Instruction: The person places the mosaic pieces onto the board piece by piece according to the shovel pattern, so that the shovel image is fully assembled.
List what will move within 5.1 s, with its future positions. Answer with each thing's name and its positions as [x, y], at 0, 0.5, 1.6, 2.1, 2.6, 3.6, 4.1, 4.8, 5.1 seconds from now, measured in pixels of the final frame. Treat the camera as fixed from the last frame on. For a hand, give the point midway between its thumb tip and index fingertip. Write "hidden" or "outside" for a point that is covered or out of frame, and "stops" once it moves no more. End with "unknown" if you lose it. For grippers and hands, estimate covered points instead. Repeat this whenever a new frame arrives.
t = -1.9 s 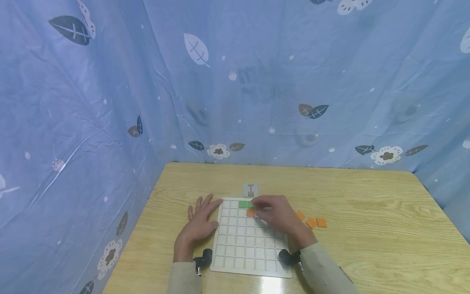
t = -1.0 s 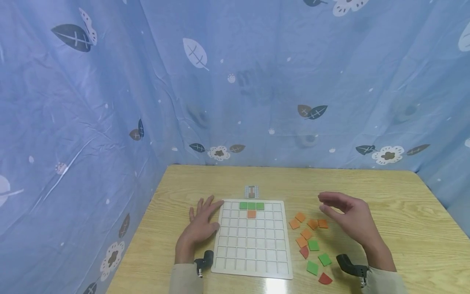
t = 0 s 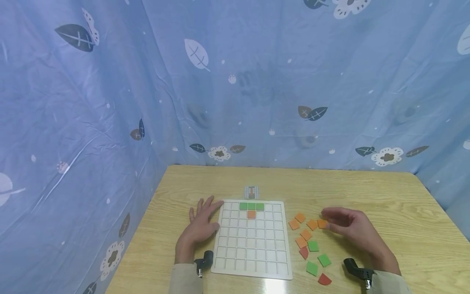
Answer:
orange square tile: [322, 224] [322, 223] [322, 220] [310, 212] [289, 209] [259, 218] [253, 224] stops
right hand: [327, 219] [324, 222] [325, 220] [314, 212] [293, 209] [260, 219] [253, 223] stops

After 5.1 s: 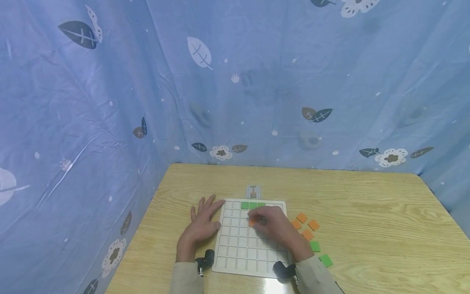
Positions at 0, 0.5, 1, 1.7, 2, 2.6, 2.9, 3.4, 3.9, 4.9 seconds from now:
orange square tile: [314, 225] [314, 225] [314, 225] [314, 225] [314, 225] [314, 225] [315, 227] [316, 227] [305, 215] [267, 220]
right hand: [251, 222] [254, 220] [276, 215] [303, 216] [308, 218] [315, 224] [317, 226] [318, 226] [309, 215] [270, 221]

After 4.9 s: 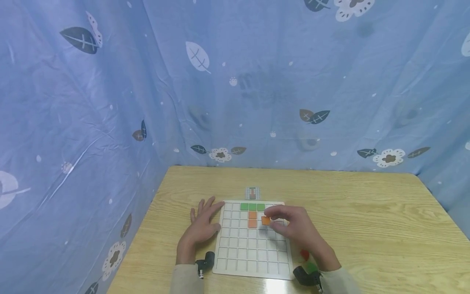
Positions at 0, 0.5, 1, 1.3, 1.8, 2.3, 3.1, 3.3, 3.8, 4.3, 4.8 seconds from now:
orange square tile: [266, 220] [257, 228] [255, 233] stops
right hand: [269, 221] [259, 230] [256, 233] [254, 234] [253, 235] [252, 234] [283, 215] [295, 213] [301, 215] [303, 218] [304, 219]

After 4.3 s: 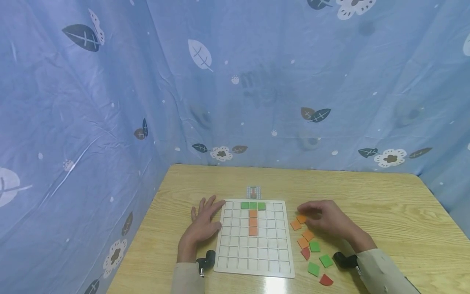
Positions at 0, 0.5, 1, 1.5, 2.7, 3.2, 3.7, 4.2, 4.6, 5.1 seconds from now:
orange square tile: [302, 218] [302, 218] [303, 215] [292, 218] [265, 232] [257, 239] [254, 242] stops
right hand: [304, 218] [305, 218] [306, 216] [296, 220] [269, 233] [260, 240] [256, 241] [254, 243] [254, 242] [271, 237]

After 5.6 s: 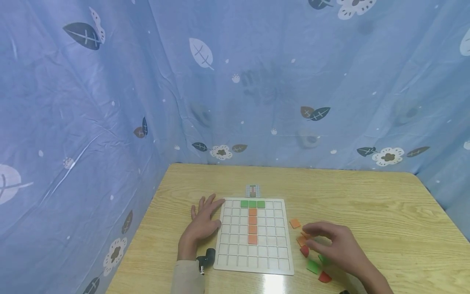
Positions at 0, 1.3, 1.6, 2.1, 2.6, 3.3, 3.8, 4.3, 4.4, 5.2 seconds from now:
green square tile: [323, 259] [324, 258] [324, 258] [324, 252] [307, 244] [273, 242] [254, 240] [246, 246] [245, 247] [242, 249]
right hand: [306, 239] [327, 260] [327, 260] [327, 254] [309, 246] [278, 244] [258, 242] [246, 247] [245, 248] [243, 249]

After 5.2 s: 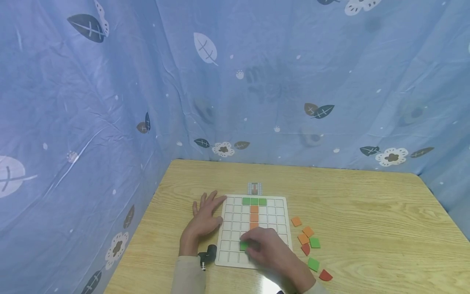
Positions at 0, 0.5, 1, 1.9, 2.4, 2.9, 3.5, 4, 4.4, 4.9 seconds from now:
green square tile: [315, 243] [315, 243] [315, 243] [315, 243] [315, 243] [315, 243] [315, 243] [315, 242] [314, 238] [298, 234]
right hand: [244, 247] [244, 248] [244, 246] [276, 244] [311, 244] [321, 242] [317, 243] [318, 243] [316, 241] [300, 236]

